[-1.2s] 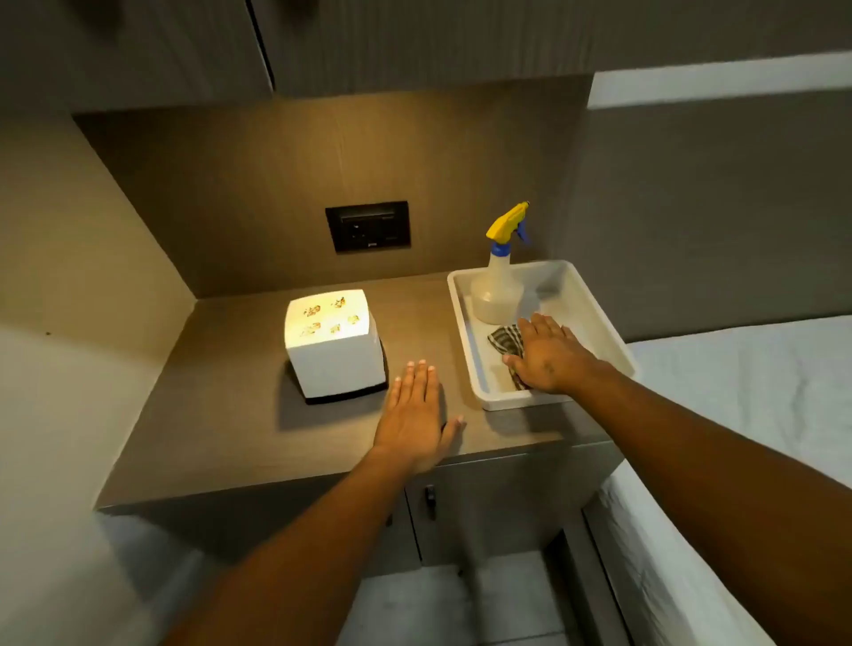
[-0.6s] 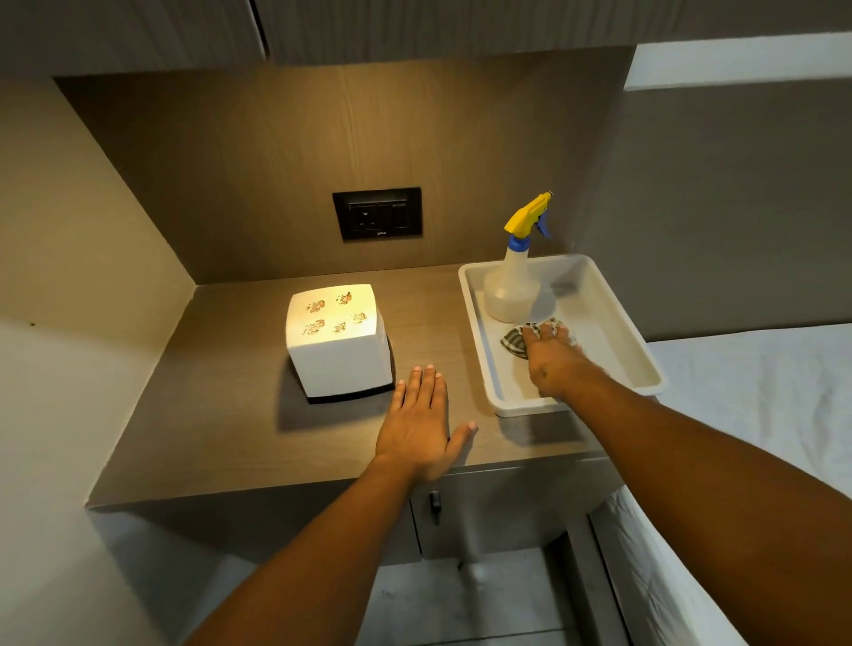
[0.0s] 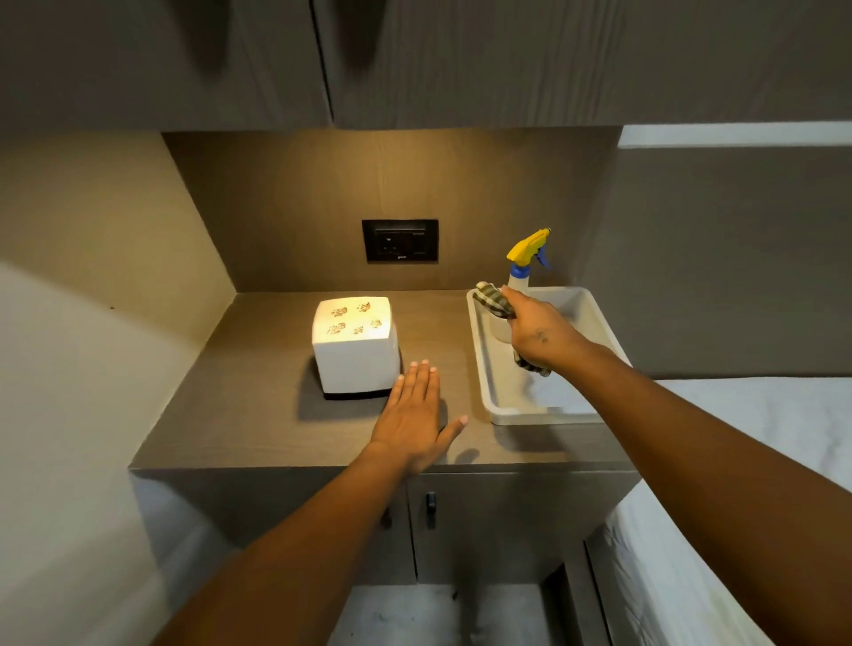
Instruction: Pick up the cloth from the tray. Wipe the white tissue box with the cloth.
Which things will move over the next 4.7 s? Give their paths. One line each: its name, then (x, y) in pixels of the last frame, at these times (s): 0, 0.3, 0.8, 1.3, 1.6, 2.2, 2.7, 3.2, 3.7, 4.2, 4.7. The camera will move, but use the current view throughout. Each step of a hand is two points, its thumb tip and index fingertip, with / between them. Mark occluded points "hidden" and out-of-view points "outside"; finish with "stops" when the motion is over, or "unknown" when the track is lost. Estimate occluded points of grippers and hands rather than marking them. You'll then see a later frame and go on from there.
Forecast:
checkered cloth: (501, 309) (421, 286) (362, 290) (355, 297) (350, 298) (344, 295) (340, 298) (324, 296) (309, 311) (337, 300) (322, 296)
left hand: (466, 413)/(433, 363) (411, 391)/(375, 329) (360, 385)/(305, 318) (363, 383)/(334, 327) (363, 381)/(335, 328) (364, 380)/(335, 326) (364, 383)/(336, 328) (358, 370)/(336, 319) (364, 376)/(343, 327) stops
right hand: (520, 322)/(506, 283) (443, 304)/(429, 263) (363, 308)/(364, 287) (356, 312)/(363, 288) (353, 319)/(359, 292) (350, 310)/(353, 288) (351, 314)/(352, 291) (314, 321)/(312, 297) (290, 331)/(294, 309) (338, 318)/(346, 292) (313, 304)/(324, 286)

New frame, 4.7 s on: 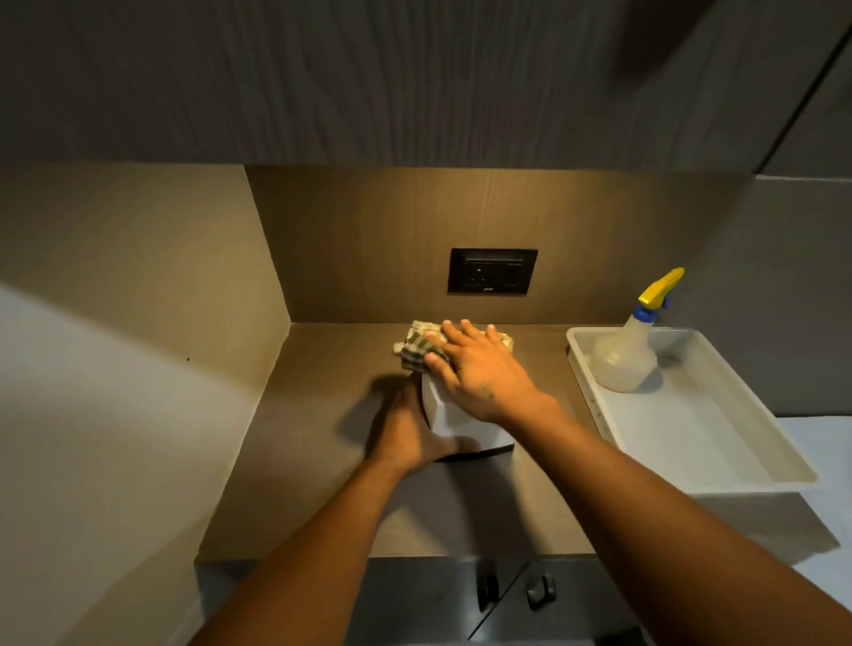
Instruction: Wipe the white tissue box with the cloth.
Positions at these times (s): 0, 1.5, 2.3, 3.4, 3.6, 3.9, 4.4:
checkered cloth: (437, 345) (442, 345) (434, 351) (450, 339) (464, 339) (460, 361) (468, 365)
right hand: (429, 355)/(430, 329) (439, 355)/(438, 326) (432, 364)/(435, 332) (452, 340)/(462, 319) (469, 350)/(477, 327) (448, 387)/(452, 350) (467, 372)/(462, 347)

